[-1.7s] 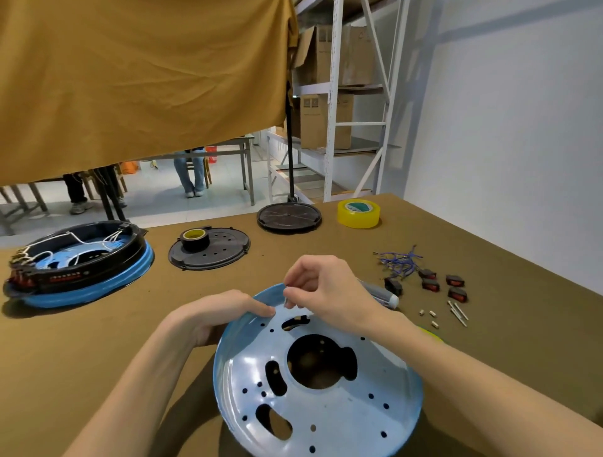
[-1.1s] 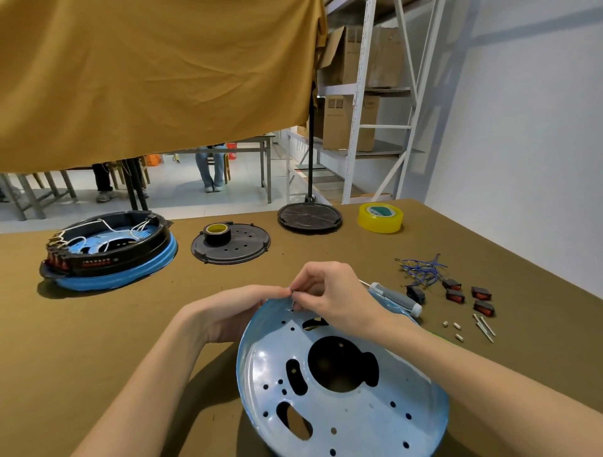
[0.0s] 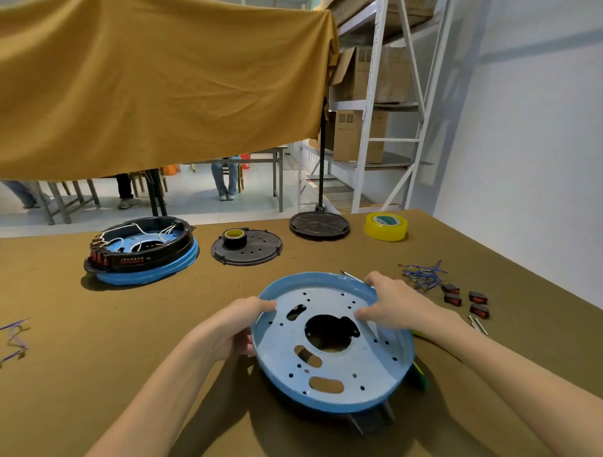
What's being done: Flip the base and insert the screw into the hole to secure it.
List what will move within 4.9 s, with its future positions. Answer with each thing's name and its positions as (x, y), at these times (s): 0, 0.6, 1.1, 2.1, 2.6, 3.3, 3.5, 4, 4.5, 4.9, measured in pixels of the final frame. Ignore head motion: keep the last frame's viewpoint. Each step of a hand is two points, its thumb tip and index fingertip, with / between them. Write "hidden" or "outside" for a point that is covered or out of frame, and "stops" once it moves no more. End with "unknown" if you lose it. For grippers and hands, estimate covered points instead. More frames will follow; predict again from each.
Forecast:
blue round metal base plate: (333, 341) (336, 351) (338, 352) (339, 349) (343, 353) (344, 358) (344, 358) (347, 362) stops
black plastic ring housing: (339, 415) (341, 430) (343, 430) (341, 424) (333, 430) (339, 439) (339, 439) (337, 444) (341, 444) (346, 446)
left hand: (276, 306)/(276, 316) (278, 321)/(277, 322) (278, 320)/(278, 322) (270, 293)/(271, 322) (262, 319)/(267, 335) (261, 320)/(264, 336) (262, 321)/(266, 337) (272, 329)/(274, 339) (277, 330)/(278, 342) (275, 327)/(279, 341)
right hand: (352, 313)/(364, 288) (365, 316)/(366, 293) (375, 310)/(370, 292) (293, 301)/(291, 293) (271, 313)/(271, 315) (269, 318)/(274, 319) (275, 318)/(272, 320) (269, 324)/(271, 327) (272, 320)/(275, 323) (251, 367)/(282, 346)

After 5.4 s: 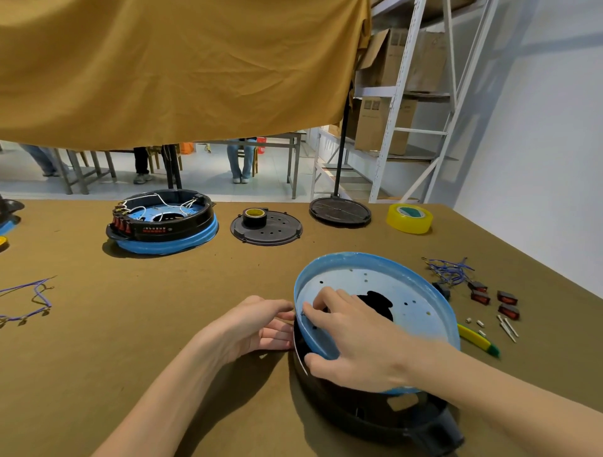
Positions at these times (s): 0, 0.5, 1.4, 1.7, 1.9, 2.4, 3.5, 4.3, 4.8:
blue round metal base plate: (377, 320) (376, 320) (379, 354) (380, 355) (381, 356) (389, 351) (421, 323) (548, 287) (450, 311)
black plastic ring housing: (372, 400) (372, 396) (371, 440) (371, 438) (376, 444) (377, 434) (372, 348) (488, 265) (419, 281)
left hand: (295, 306)/(295, 321) (292, 313)/(295, 322) (308, 295)/(299, 316) (308, 289)/(299, 315) (306, 288)/(298, 317) (301, 312)/(306, 318) (331, 282)/(334, 265) (474, 214)/(466, 186) (496, 241)/(490, 217)
right hand: (301, 352)/(306, 319) (297, 329)/(307, 333) (307, 315)/(291, 308) (300, 304)/(303, 308) (299, 305)/(297, 306) (309, 293)/(312, 297) (334, 259)/(354, 266) (503, 203)/(495, 204) (497, 240)/(456, 246)

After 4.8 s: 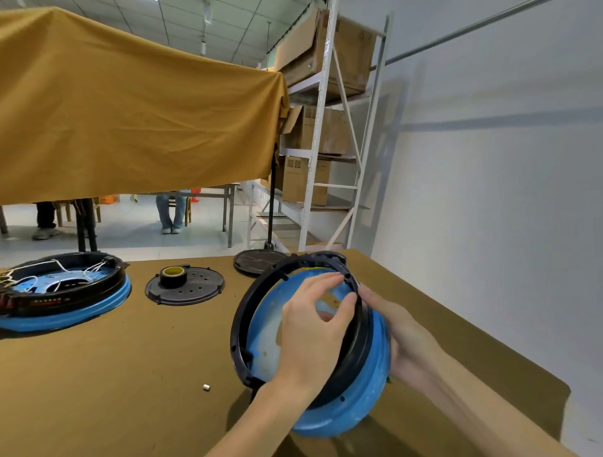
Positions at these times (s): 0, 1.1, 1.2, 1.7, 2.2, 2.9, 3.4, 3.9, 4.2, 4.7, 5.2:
blue round metal base plate: (325, 353) (322, 395) (319, 392) (315, 380) (313, 369) (290, 331) (274, 312) (263, 315) (269, 312) (305, 357) (293, 398)
black plastic ring housing: (301, 330) (312, 376) (309, 375) (300, 361) (294, 350) (276, 307) (252, 289) (234, 284) (247, 278) (284, 327) (256, 362)
left hand: (351, 291)/(346, 272) (283, 367)/(284, 380) (278, 369)/(270, 393) (262, 356)/(256, 387) (277, 373)/(272, 363) (263, 367)/(260, 304) (253, 339)/(244, 291) (241, 327)/(230, 285) (250, 327)/(244, 290) (268, 389)/(288, 337) outside/(289, 366)
right hand: (351, 290)/(333, 296) (364, 346)/(344, 358) (361, 340)/(340, 352) (360, 337)/(356, 337) (346, 327)/(348, 331) (324, 292)/(313, 291) (308, 271)/(304, 273) (303, 274)/(299, 277) (338, 315)/(335, 319) (378, 325)/(367, 331) (314, 330)/(321, 328)

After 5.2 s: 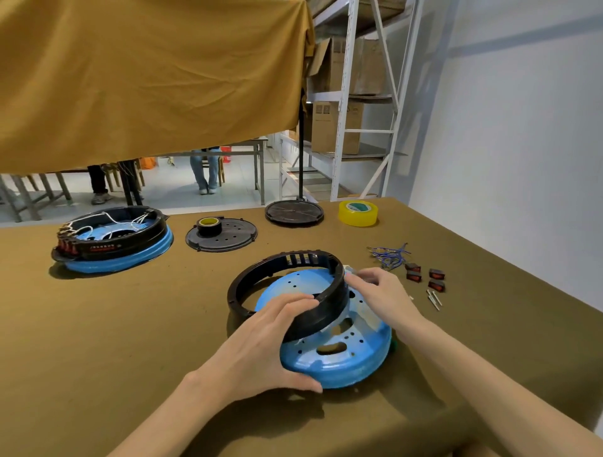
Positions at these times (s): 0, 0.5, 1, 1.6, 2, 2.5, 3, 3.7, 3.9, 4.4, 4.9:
blue round metal base plate: (325, 330) (294, 344) (294, 344) (290, 347) (286, 333) (277, 323) (264, 326) stops
black plastic ring housing: (287, 295) (292, 313) (302, 318) (293, 331) (285, 317) (280, 311) (284, 324) (266, 319) (268, 319) stops
left hand: (323, 383)/(320, 299) (309, 349)/(314, 324) (232, 317)/(237, 309) (220, 288)/(230, 294) (215, 288)/(224, 295) (235, 257)/(242, 265) (305, 263)/(303, 263) (266, 246)/(263, 253) (270, 248)/(266, 253) (284, 251)/(282, 253) (288, 251)/(289, 253)
right hand: (345, 270)/(352, 269) (341, 297)/(341, 289) (347, 305)/(352, 276) (342, 326)/(336, 305) (331, 300)/(330, 274) (329, 289)/(321, 279) (329, 292)/(319, 278) (305, 274)/(289, 270) stops

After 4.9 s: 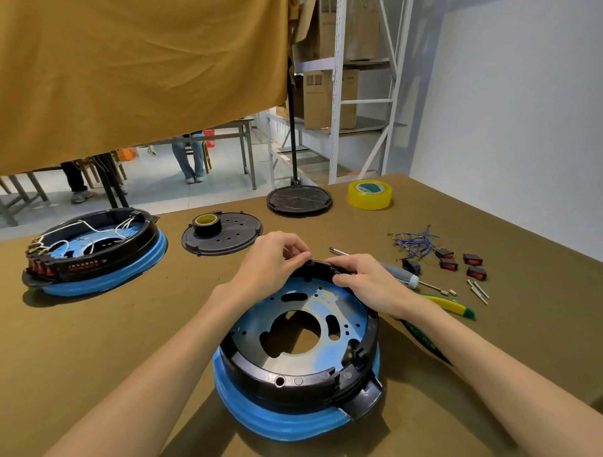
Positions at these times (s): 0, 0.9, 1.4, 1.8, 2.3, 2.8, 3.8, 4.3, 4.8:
blue round metal base plate: (297, 352) (297, 352) (297, 352) (297, 352) (296, 354) (279, 350) (285, 339) (281, 324) (320, 273)
black plastic ring housing: (299, 335) (297, 334) (297, 335) (297, 334) (295, 334) (274, 328) (278, 318) (271, 303) (216, 285)
small silver sleeve nut: hidden (316, 262) (317, 261) hidden hidden hidden (343, 278) hidden hidden
left hand: (309, 252)/(310, 253) (308, 254)/(315, 255) (307, 254)/(317, 253) (301, 263)/(315, 245) (312, 319)/(301, 328) (313, 296)/(289, 314) (324, 280)/(299, 309) (357, 309)/(343, 245) (317, 283)/(295, 221)
right hand: (334, 275)/(315, 271) (334, 275)/(313, 270) (335, 273)/(313, 268) (336, 274)/(316, 267) (345, 285)/(327, 286) (332, 284)/(333, 294) (339, 303)/(330, 299) (331, 280)/(329, 284) (339, 246)/(320, 255)

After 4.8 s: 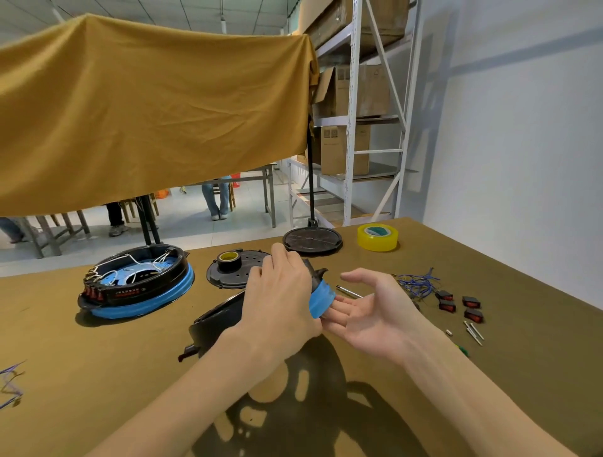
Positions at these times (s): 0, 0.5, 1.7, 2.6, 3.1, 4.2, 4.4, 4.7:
blue round metal base plate: (316, 303) (298, 279) (314, 369) (310, 379) (319, 375) (334, 376) stops
black plastic ring housing: (236, 311) (222, 295) (225, 341) (305, 414) outside hidden hidden outside
long silver screw: hidden hidden hidden hidden (422, 324) (291, 350) (306, 359) (331, 375)
left hand: (318, 314)/(301, 261) (293, 285)/(275, 254) (272, 306)/(274, 316) (275, 326)/(274, 345) (282, 327)/(280, 343) (283, 296)/(290, 326) stops
right hand: (334, 283)/(321, 290) (315, 266)/(299, 281) (325, 301)/(335, 307) (413, 315)/(412, 318) (424, 328)/(428, 328) (283, 325)/(282, 323) (279, 360)/(278, 353) (323, 305)/(315, 305)

